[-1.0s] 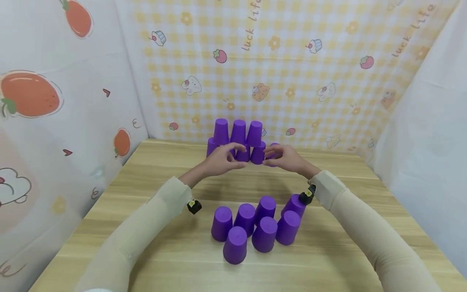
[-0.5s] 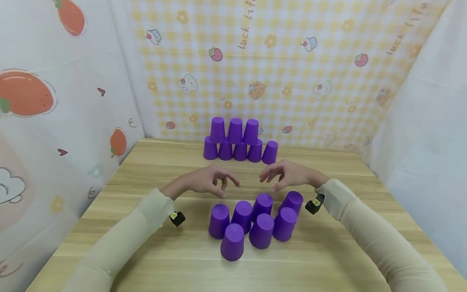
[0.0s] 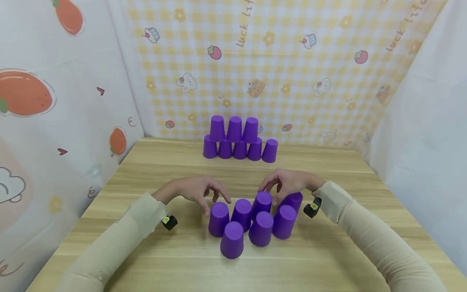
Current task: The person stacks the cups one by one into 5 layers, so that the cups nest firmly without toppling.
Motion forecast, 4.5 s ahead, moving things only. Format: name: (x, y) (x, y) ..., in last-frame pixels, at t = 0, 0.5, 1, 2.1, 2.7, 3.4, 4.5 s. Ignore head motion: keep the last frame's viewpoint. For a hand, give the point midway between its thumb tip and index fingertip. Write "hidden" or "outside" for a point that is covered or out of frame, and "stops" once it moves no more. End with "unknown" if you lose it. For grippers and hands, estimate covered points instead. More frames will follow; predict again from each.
purple plastic cup: (262, 204) (265, 197) (269, 160) (267, 132) (265, 132) stops
purple plastic cup: (219, 219) (219, 219) (219, 219) (219, 219) (219, 219) (218, 218) (226, 199)
left hand: (218, 211) (217, 215) (217, 215) (217, 215) (217, 216) (215, 215) (223, 198)
right hand: (263, 199) (266, 190) (271, 152) (268, 125) (271, 126) (284, 167) (289, 204)

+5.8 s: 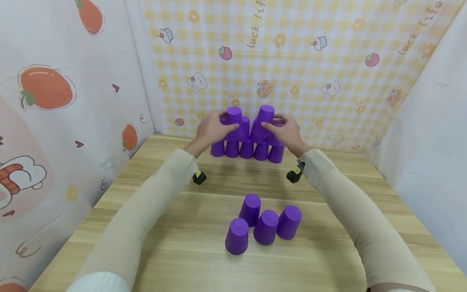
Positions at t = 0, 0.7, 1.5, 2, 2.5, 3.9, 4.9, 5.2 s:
purple plastic cup: (234, 122) (234, 105) (232, 108) stops
purple plastic cup: (263, 121) (257, 108) (253, 109) stops
purple plastic cup: (289, 221) (289, 221) (289, 221) (289, 221) (289, 221) (287, 174) (272, 111) (271, 112)
purple plastic cup: (250, 209) (250, 209) (250, 209) (250, 209) (250, 209) (248, 203) (245, 193) (245, 193)
left hand: (231, 118) (232, 102) (229, 107) (223, 108) (242, 163) (247, 198) (245, 189) (245, 190)
right hand: (264, 120) (257, 107) (253, 109) (258, 112) (266, 166) (290, 169) (274, 104) (272, 103)

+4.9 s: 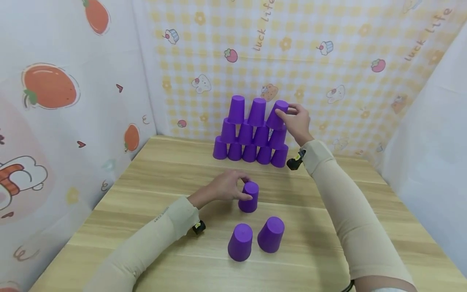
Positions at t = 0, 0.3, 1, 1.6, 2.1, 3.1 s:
purple plastic cup: (249, 197) (249, 197) (249, 197) (249, 196) (250, 194) (247, 85)
purple plastic cup: (271, 234) (271, 234) (271, 234) (271, 234) (272, 238) (282, 87)
left hand: (249, 193) (249, 193) (250, 193) (251, 194) (251, 191) (245, 81)
right hand: (279, 107) (278, 106) (281, 122) (278, 206) (273, 238) (283, 83)

